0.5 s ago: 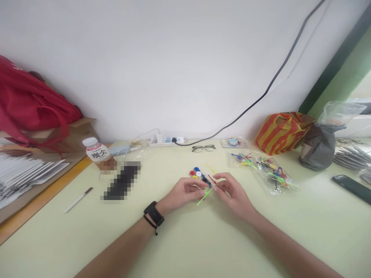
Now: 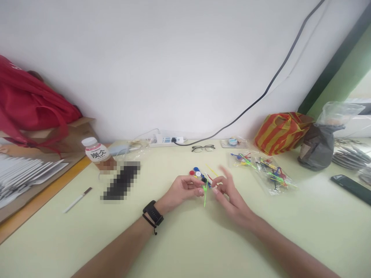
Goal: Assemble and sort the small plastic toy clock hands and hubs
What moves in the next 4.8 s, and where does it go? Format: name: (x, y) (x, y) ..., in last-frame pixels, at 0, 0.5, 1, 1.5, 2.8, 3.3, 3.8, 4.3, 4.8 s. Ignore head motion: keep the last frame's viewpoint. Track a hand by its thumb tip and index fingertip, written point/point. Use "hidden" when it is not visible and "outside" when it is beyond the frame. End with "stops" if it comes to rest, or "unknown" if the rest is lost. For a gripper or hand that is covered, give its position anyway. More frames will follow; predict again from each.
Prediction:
green clock hand with hub: (205, 189) (206, 190) (205, 187) (206, 190) (206, 189) (205, 189) (206, 189) (197, 175) (176, 168)
red clock hand: (210, 178) (210, 178) (210, 178) (210, 178) (210, 178) (210, 178) (210, 178) (210, 178) (216, 184)
left hand: (204, 192)/(204, 186) (205, 195)/(203, 189) (204, 192)/(202, 186) (205, 194)/(205, 188) (205, 192)/(203, 187) (204, 191)/(202, 186) (205, 191)/(202, 186) (194, 175)/(195, 171) (183, 166)/(181, 167)
right hand: (216, 190)/(214, 189) (209, 195)/(210, 191) (212, 192)/(211, 187) (208, 195)/(207, 187) (209, 199)/(208, 179) (209, 196)/(214, 199) (210, 196)/(209, 187) (214, 195)/(210, 192) (218, 191)/(213, 185)

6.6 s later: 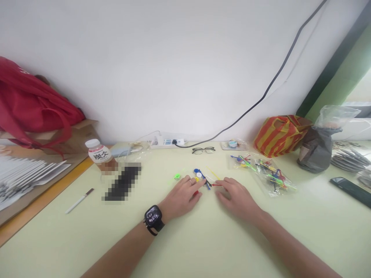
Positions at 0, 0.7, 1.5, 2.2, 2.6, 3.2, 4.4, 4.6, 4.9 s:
red clock hand: (217, 185) (213, 191) (213, 184) (209, 190) (208, 193) (207, 195) (209, 190) stops
red round hub: hidden hidden (201, 192) (206, 191) (206, 194) (209, 194) (208, 190) (207, 188) (207, 187)
left hand: (201, 194)/(208, 184) (200, 193)/(206, 184) (212, 202)/(207, 194) (213, 197)/(217, 194) (213, 199)/(215, 195) (210, 195)/(213, 193) (208, 193)/(205, 189) stops
right hand: (220, 192)/(214, 186) (215, 198)/(209, 189) (217, 187)/(214, 189) (213, 196)/(209, 194) (212, 195)/(211, 191) (213, 190)/(214, 183) (211, 194)/(210, 188) (212, 194)/(211, 177) (215, 191)/(214, 182)

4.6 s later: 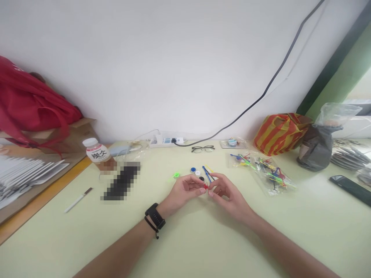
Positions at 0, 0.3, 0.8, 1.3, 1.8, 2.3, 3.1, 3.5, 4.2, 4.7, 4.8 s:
red clock hand: (207, 188) (208, 190) (208, 189) (206, 189) (207, 190) (207, 190) (192, 170) (186, 176) (182, 178) (179, 179) (179, 179)
red round hub: (206, 187) (206, 187) (206, 187) (206, 189) (206, 189) (206, 187) (192, 170) (185, 176) (182, 178) stops
yellow clock hand: (212, 171) (212, 171) (212, 171) (212, 171) (212, 171) (212, 171) (212, 171) (212, 171) (212, 171) (214, 174) (219, 178)
yellow round hub: (195, 179) (195, 179) (195, 179) (195, 179) (195, 179) (195, 179) (195, 179) (195, 179) (196, 181) (203, 193) (204, 196)
left hand: (206, 191)/(203, 187) (206, 192)/(203, 187) (205, 189)/(205, 185) (206, 190)/(207, 188) (206, 190)/(207, 187) (206, 189)/(206, 185) (192, 171)/(191, 174) (190, 177)/(188, 178) (195, 185)/(199, 181) (204, 198)/(204, 196) (205, 201)/(203, 198)
right hand: (211, 193)/(211, 176) (214, 190)/(213, 180) (215, 190)/(213, 174) (219, 186)/(225, 204) (211, 194)/(209, 184) (214, 189)/(221, 199) (222, 186)/(228, 210) (229, 182)/(228, 197) (219, 185)/(220, 186) (223, 184)/(221, 183) (223, 183)/(224, 185)

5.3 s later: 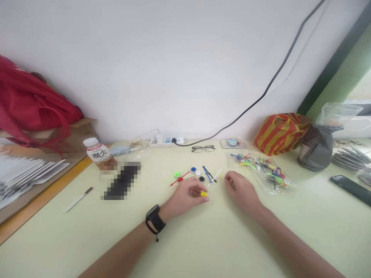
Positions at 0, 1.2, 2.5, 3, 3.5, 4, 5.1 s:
yellow clock hand: (224, 179) (213, 182) (203, 184) (206, 187) (210, 189) (210, 190) (207, 192)
yellow round hub: (204, 194) (197, 182) (203, 186) (205, 188) (207, 190) (207, 193) (206, 188)
left hand: (210, 201)/(207, 195) (205, 188)/(203, 180) (207, 190)/(208, 187) (208, 192)/(209, 188) (209, 196)/(211, 191) (211, 197)/(211, 195) (206, 193)/(205, 187)
right hand: (228, 182)/(227, 184) (220, 183)/(217, 186) (211, 191)/(208, 184) (208, 198)/(203, 184) (212, 189)/(211, 184) (212, 188)/(211, 183) (212, 190)/(215, 193)

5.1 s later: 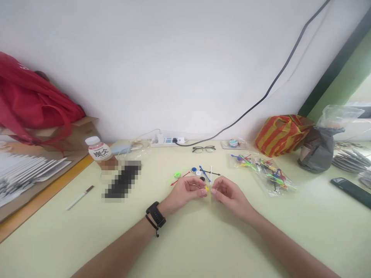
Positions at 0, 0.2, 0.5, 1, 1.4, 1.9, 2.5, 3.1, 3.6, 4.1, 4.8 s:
yellow clock hand: (208, 192) (208, 194) (207, 191) (207, 191) (203, 187) (200, 189) (188, 185) (176, 182) stops
yellow round hub: (207, 188) (207, 189) (206, 188) (207, 188) (205, 185) (202, 188) hidden hidden (180, 182) stops
black round hub: (202, 178) (202, 178) (202, 178) (202, 178) (202, 178) (202, 178) (202, 178) (202, 190) hidden hidden hidden
white clock hand: (212, 173) (212, 173) (212, 173) (212, 173) (212, 173) (212, 173) (212, 173) (212, 173) (212, 173) (212, 173) (214, 182)
left hand: (207, 193)/(205, 187) (207, 194)/(206, 188) (206, 191)/(205, 186) (206, 191)/(205, 186) (204, 185)/(205, 183) (204, 192)/(204, 195) (194, 182)/(198, 175) (203, 194)/(206, 191) (213, 216)/(215, 194) (213, 216)/(217, 195) (212, 216)/(215, 203)
right hand: (212, 190)/(215, 193) (210, 192)/(209, 189) (212, 192)/(211, 175) (212, 190)/(216, 197) (212, 190)/(212, 197) (232, 184)/(227, 194) (233, 184)/(223, 181) (233, 181)/(226, 169) (239, 186)/(233, 187) (236, 193)/(229, 192) (225, 184)/(218, 178)

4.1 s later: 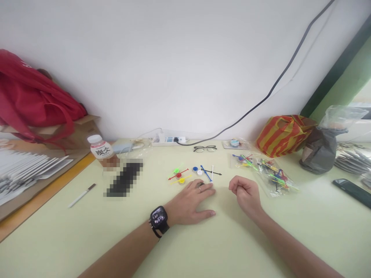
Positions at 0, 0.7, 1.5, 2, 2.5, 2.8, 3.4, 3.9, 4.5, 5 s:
black clock hand: (212, 172) (212, 172) (220, 176) (222, 179) (217, 190) (215, 190) (211, 192) (210, 195) (208, 191) (205, 191)
white clock hand: (213, 172) (216, 182) (205, 171) stops
left hand: (215, 215)/(219, 194) (214, 215)/(217, 202) (209, 201)/(212, 190) (208, 195)/(206, 190) (211, 196)/(210, 187) (213, 199)/(216, 192) (214, 204)/(217, 195) (215, 206)/(217, 199) (211, 192)/(209, 186) (211, 194)/(209, 191)
right hand: (238, 193)/(231, 192) (227, 184)/(220, 177) (228, 184)/(222, 178) (227, 181)/(227, 184) (215, 190)/(211, 191) (215, 192)/(214, 188) (214, 192)/(209, 185) (212, 193)/(209, 184) (213, 194)/(209, 178) (217, 185)/(213, 180)

